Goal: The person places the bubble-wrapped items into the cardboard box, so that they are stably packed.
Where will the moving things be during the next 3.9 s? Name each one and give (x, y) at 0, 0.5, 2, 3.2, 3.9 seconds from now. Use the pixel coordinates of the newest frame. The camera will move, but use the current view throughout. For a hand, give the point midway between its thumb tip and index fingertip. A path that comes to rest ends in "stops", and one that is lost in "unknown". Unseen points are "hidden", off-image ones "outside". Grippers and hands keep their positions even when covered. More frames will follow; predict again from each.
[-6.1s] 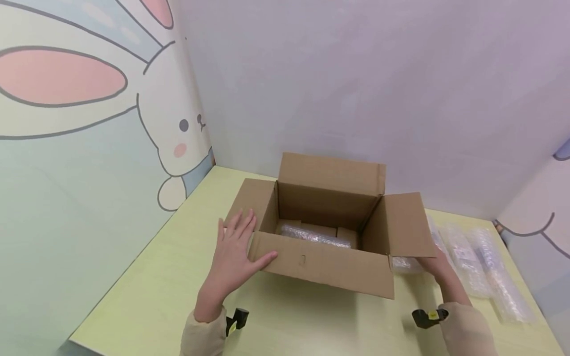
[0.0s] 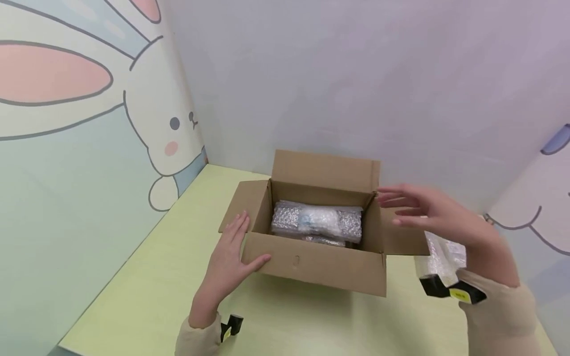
bubble-wrapped pink and black item: (433, 250) (433, 250) (430, 245) (475, 210) (454, 190)
right hand: (389, 206) (454, 237) (434, 242) (485, 211) (474, 195)

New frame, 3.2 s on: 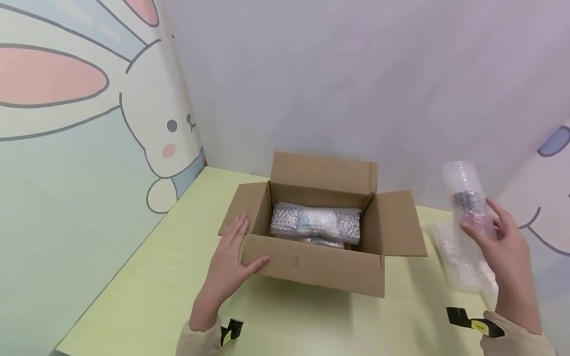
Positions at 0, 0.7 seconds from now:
bubble-wrapped pink and black item: (471, 211) (451, 191)
right hand: (481, 212) (470, 196)

